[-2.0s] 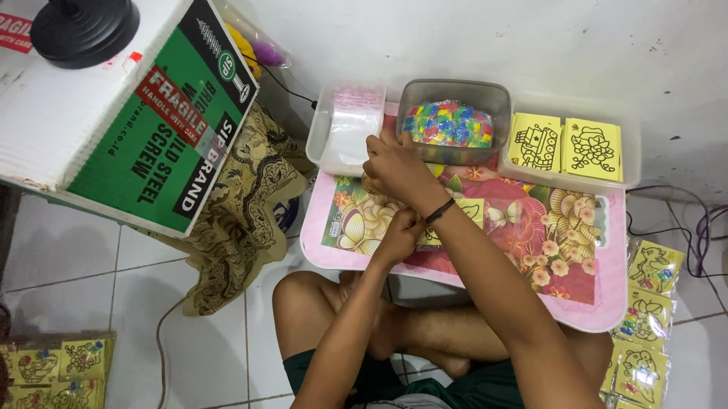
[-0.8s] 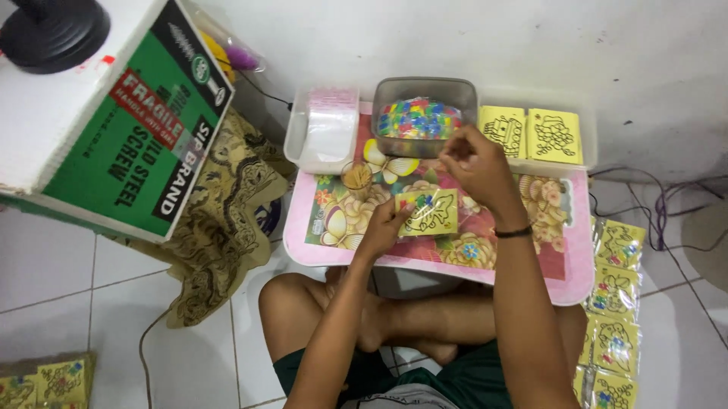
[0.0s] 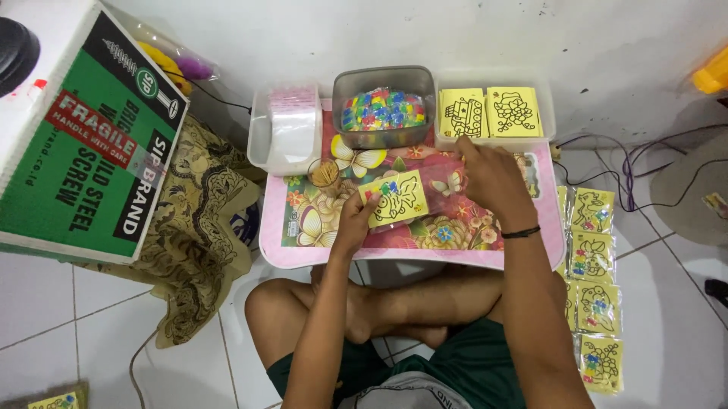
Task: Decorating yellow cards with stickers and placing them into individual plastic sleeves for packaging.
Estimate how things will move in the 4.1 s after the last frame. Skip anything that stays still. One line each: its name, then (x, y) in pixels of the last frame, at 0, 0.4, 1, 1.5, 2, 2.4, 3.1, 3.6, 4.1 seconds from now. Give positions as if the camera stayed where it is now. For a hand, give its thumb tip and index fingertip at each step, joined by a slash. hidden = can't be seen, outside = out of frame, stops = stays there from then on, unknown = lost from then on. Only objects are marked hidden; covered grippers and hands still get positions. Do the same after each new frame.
sleeved yellow fish card with colorful pieces: (394, 199) (393, 198) (396, 200) (391, 200) (394, 202) (396, 204) (396, 202) (399, 203) (386, 185)
thin wooden stick: (458, 165) (463, 171) (445, 196) (428, 195) hidden hidden hidden hidden hidden
left hand: (375, 194)/(380, 199) (374, 194)/(379, 198) (379, 194)/(383, 202) (395, 207)/(385, 201) (394, 211)/(383, 202) (396, 215)/(386, 201) (396, 216)/(385, 200) (390, 209)/(386, 201) (383, 192)/(377, 193)
right hand: (472, 174)/(464, 159) (471, 179)/(469, 164) (446, 198)/(461, 178) (423, 199)/(436, 181) (426, 198)/(438, 162) (416, 214)/(415, 163) (410, 210)/(411, 168) (405, 214)/(409, 160) (412, 194)/(440, 152)

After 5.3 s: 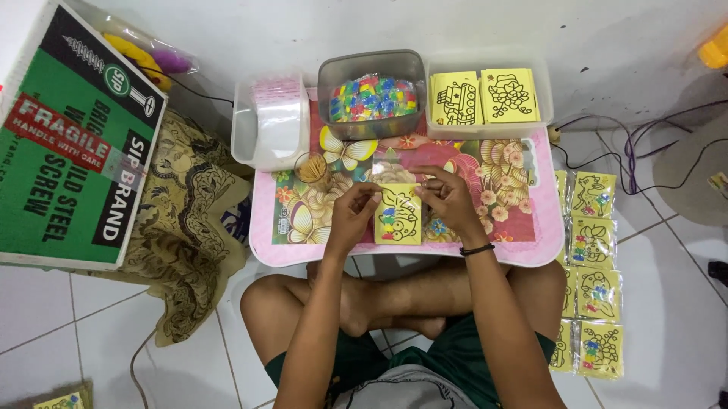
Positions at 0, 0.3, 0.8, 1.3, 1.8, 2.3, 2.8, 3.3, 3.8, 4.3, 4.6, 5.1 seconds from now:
sleeved yellow fish card with colorful pieces: (398, 214) (395, 209) (394, 209) (391, 209) (396, 209) (395, 204) (438, 200) (472, 202) (551, 196) (620, 231) (617, 257) (623, 270)
left hand: (379, 198)/(380, 191) (384, 205)/(379, 180) (379, 199)/(377, 175) (379, 198)/(372, 178) (376, 194)/(371, 183) (372, 192)/(363, 183) (377, 196)/(381, 190) (376, 198)/(380, 193) stops
right hand: (416, 188)/(410, 168) (416, 185)/(408, 165) (414, 188)/(410, 175) (411, 190)/(412, 182) (414, 185)/(415, 170) (412, 192)/(416, 166) (462, 183)/(460, 181) (496, 200)/(499, 189) (573, 204)/(588, 192) (641, 236)/(661, 238) (635, 265)/(648, 272) (646, 284)/(651, 289)

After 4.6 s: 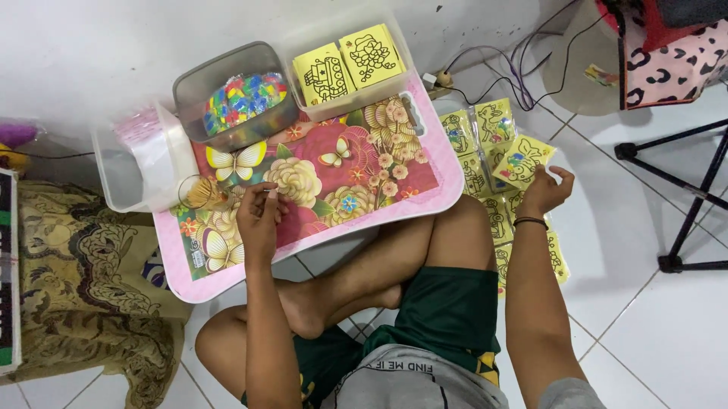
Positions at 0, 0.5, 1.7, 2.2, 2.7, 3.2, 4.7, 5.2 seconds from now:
sleeved yellow fish card with colorful pieces: (524, 162) (536, 172) (504, 205) (498, 203) (496, 207) (499, 211) (499, 215) (487, 217)
right hand: (541, 164)/(551, 166) (557, 177)/(562, 179) (501, 212)/(503, 195) (490, 218)/(495, 182) (498, 212)/(498, 188) (499, 213)/(505, 207) (507, 201)/(512, 186) (491, 204)/(504, 189)

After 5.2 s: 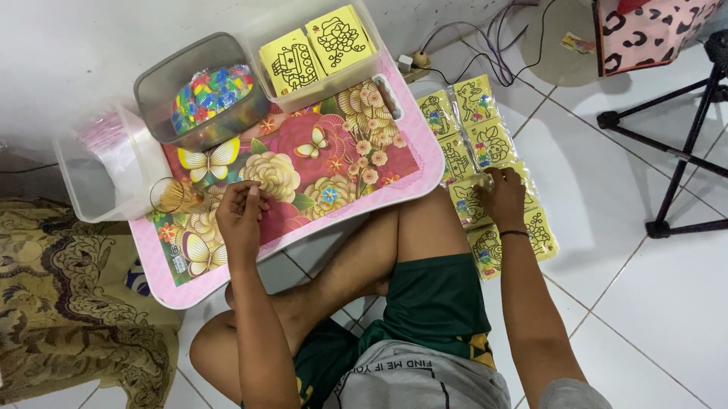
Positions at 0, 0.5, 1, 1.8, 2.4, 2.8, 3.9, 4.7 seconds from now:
clear plastic sleeve: hidden hidden hidden hidden (112, 163) (112, 163) (87, 162) (259, 181)
left hand: (253, 188)/(258, 185) (254, 188)/(260, 184) (255, 189)/(261, 185) (254, 188)/(260, 184) (254, 187)/(255, 179) (253, 185)/(251, 176) (250, 188)/(251, 185) (205, 194)/(260, 180)
right hand: (476, 186)/(487, 171) (466, 197)/(469, 187) (468, 199)/(465, 185) (476, 165)/(474, 146) (273, 74)/(254, 58) (122, 150)/(113, 147) (89, 152)/(89, 151) (282, 194)/(278, 188)

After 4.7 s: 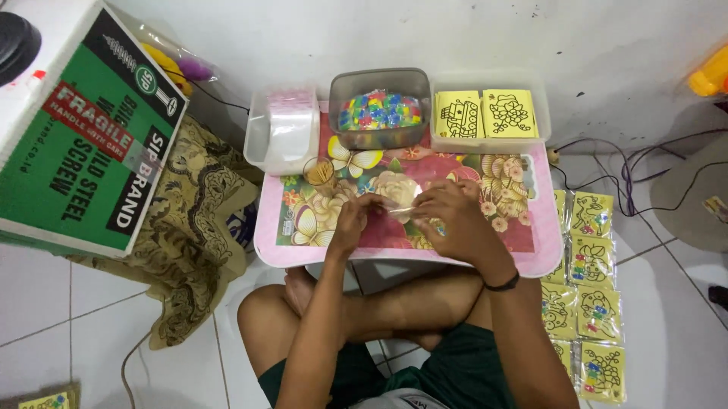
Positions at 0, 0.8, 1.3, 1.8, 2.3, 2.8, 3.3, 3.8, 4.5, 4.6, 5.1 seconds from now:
yellow ship card: (458, 115) (458, 115) (458, 115) (458, 115) (458, 115) (458, 115) (458, 115) (458, 115) (469, 107) (476, 98) (480, 151)
clear plastic sleeve: (400, 206) (402, 230) (399, 221) (404, 217) (406, 205) (412, 204) (407, 203) (404, 202) stops
left hand: (348, 194)/(389, 202) (388, 203)/(385, 207) (387, 207)/(391, 211) (392, 208)/(388, 213) (397, 209)/(394, 215) stops
right hand: (416, 226)/(415, 219) (410, 208)/(406, 207) (415, 201)/(415, 197) (414, 205)/(414, 177) (421, 190)/(424, 203) (458, 169)/(454, 170) (470, 136)/(471, 120) (468, 138)/(464, 117) (481, 113)/(471, 111) (492, 94)/(482, 91) (498, 155)/(497, 148)

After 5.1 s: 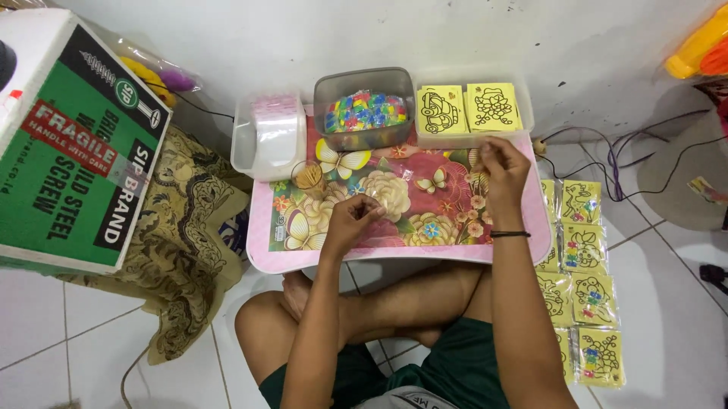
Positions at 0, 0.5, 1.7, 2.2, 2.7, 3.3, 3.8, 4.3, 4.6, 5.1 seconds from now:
yellow ship card: (464, 144) (436, 159) (427, 179) (415, 193) (410, 197) (395, 213) (387, 228) (394, 194) (385, 189) (375, 192)
clear plastic sleeve: (389, 202) (391, 206) (387, 218) (387, 229) (388, 226) (385, 225) (384, 230) (397, 193) (392, 186) (388, 187)
left hand: (384, 211)/(381, 210) (385, 212)/(383, 212) (383, 214)/(382, 222) (386, 215)/(384, 224) (387, 215)/(380, 222) (386, 216)/(384, 220) (388, 215)/(384, 220) (370, 205)/(368, 222) (374, 204)/(367, 220) (367, 204)/(358, 222)
right hand: (482, 148)/(481, 141) (451, 160)/(468, 141) (445, 166)/(453, 151) (427, 178)/(434, 162) (429, 177)/(429, 168) (421, 192)/(414, 188) (411, 211)/(405, 205) (423, 183)/(428, 175) (416, 176)/(422, 167) (426, 172)/(435, 159)

